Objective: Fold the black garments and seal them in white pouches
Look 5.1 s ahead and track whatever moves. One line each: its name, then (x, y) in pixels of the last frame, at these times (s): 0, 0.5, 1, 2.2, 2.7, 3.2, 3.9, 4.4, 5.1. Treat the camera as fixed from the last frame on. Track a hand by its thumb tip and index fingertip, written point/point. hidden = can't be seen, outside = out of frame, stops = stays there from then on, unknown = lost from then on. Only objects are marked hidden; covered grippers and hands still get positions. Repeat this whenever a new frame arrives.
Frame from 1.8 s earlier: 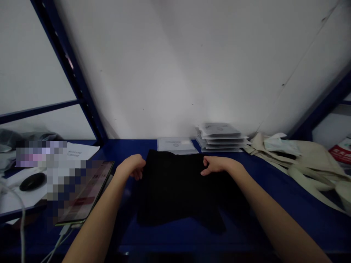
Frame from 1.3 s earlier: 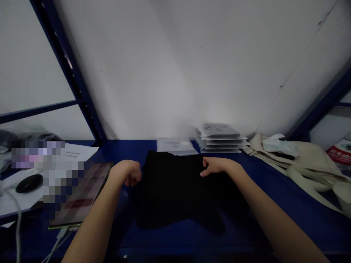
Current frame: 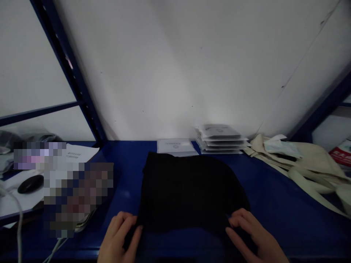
black garment: (188, 192) (189, 196) (189, 199) (195, 178) (195, 177) (196, 176) (194, 175) (187, 172) (169, 170)
left hand: (137, 226)/(138, 223) (134, 237)/(143, 219) (132, 239)/(137, 221) (155, 152)/(151, 155) (150, 157)/(150, 159) (155, 160)/(154, 161) (153, 159)/(151, 157) (153, 158)/(153, 160) (154, 156)/(151, 159)
right hand: (230, 227)/(227, 227) (234, 234)/(224, 216) (232, 239)/(225, 227) (214, 161)/(212, 162) (253, 200)/(241, 195) (247, 185)/(247, 188) (241, 182)/(253, 191) (221, 149)/(219, 158) (171, 181)/(174, 175)

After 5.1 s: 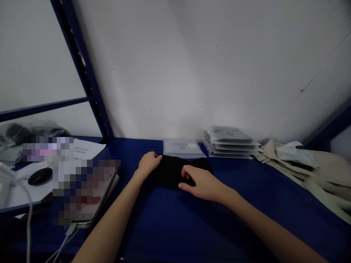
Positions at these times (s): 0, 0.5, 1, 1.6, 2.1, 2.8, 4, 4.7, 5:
black garment: (177, 172) (178, 172) (181, 172) (181, 173) (194, 174) (192, 174) (198, 176) (192, 176) (189, 168)
left hand: (161, 156)/(158, 159) (160, 174)/(154, 172) (154, 165)/(151, 168) (150, 180)/(147, 180) (189, 164)/(191, 164) (214, 204)/(214, 200) (183, 176)/(181, 182) (182, 164)/(177, 166) (177, 160)/(175, 162)
right hand: (180, 184)/(182, 178) (187, 193)/(180, 186) (200, 168)/(195, 165) (202, 170)/(198, 168) (199, 177)/(194, 172) (211, 151)/(204, 154) (205, 171)/(215, 177) (200, 164)/(203, 167) (199, 159)/(200, 155)

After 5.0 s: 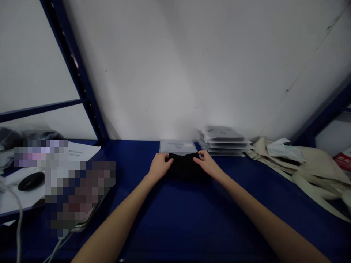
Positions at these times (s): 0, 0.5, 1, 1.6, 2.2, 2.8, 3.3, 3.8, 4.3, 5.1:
black garment: (184, 167) (185, 167) (185, 164) (185, 162) (185, 162) (180, 159) (181, 157) (178, 154) (172, 153) (175, 153)
left hand: (172, 159)/(170, 161) (172, 158)/(170, 156) (172, 161)/(171, 159) (171, 168)/(174, 153) (173, 170)/(174, 155) (173, 167)/(173, 155) (172, 156)/(173, 157) (170, 158)/(170, 151) (167, 159)/(171, 150) (163, 158)/(168, 150)
right hand: (194, 158)/(195, 154) (195, 161)/(189, 156) (196, 160)/(194, 152) (193, 159)/(190, 149) (192, 158)/(187, 149) (182, 176)/(181, 167) (184, 168)/(176, 163) (183, 166)/(170, 159) (178, 153)/(174, 144) (168, 168)/(171, 156)

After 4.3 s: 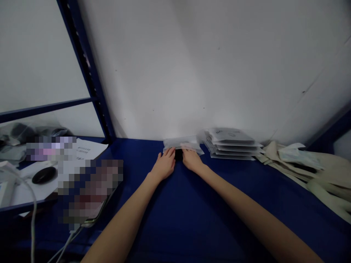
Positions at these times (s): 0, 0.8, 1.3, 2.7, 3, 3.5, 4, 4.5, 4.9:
left hand: (174, 160)/(178, 151) (170, 159)/(175, 151) (170, 159)/(175, 150) (169, 158)/(171, 151) (165, 156)/(165, 149) (165, 157)/(165, 151) (162, 155)/(164, 149) (163, 155)/(168, 150) (165, 153)/(169, 152)
right hand: (185, 154)/(181, 145) (175, 169)/(178, 157) (175, 163)/(175, 153) (185, 165)/(189, 157) (186, 164)/(192, 156) (191, 161)/(194, 155) (191, 160)/(194, 155) (199, 160)/(197, 156) (198, 161)/(192, 154)

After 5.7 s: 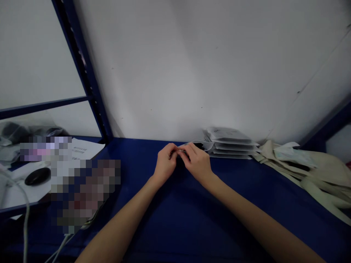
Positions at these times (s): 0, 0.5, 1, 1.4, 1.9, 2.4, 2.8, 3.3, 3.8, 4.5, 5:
black garment: hidden hidden (183, 154) (182, 154) (177, 152) (176, 148) hidden hidden hidden hidden hidden
translucent white zip pouch: (184, 148) (182, 150) (183, 152) (181, 152) (178, 152) (176, 148) (171, 149) (167, 148) (140, 143) (133, 143) (132, 143)
left hand: (176, 152)/(179, 155) (176, 149)/(176, 154) (175, 145)/(174, 149) (172, 143)/(171, 148) (152, 139)/(151, 142) (151, 140)/(153, 141) (166, 149)/(169, 144) (173, 154)/(173, 154) (142, 148)/(141, 148) (139, 154)/(130, 145) (166, 161)/(155, 152)
right hand: (180, 150)/(179, 151) (183, 147)/(183, 149) (186, 143)/(185, 144) (187, 143)/(187, 146) (204, 138)/(203, 141) (200, 144)/(201, 144) (188, 153)/(188, 153) (187, 152)/(187, 152) (212, 139)/(210, 140) (240, 142)/(239, 137) (242, 144)/(240, 138)

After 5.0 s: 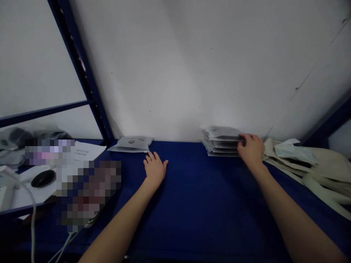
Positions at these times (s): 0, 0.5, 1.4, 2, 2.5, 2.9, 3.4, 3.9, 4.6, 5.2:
translucent white zip pouch: (227, 132) (227, 133) (219, 135) (184, 143) (183, 144) (183, 145) (180, 146) (180, 147) (182, 146) (186, 146)
left hand: (165, 160)/(155, 153) (163, 160)/(152, 155) (163, 160)/(153, 156) (168, 161)/(160, 157) (186, 167)/(184, 167) (202, 149)/(205, 153) (193, 151)/(196, 152) (195, 151)/(198, 155) (187, 150)/(188, 152) (164, 147)/(164, 152)
right hand: (240, 142)/(238, 136) (244, 141)/(240, 137) (243, 140)/(240, 138) (202, 147)/(197, 146) (204, 149)/(201, 149) (205, 150)/(203, 152) (202, 152)/(198, 153) (201, 154)/(197, 156) (203, 155)/(196, 155) (205, 149)/(204, 152)

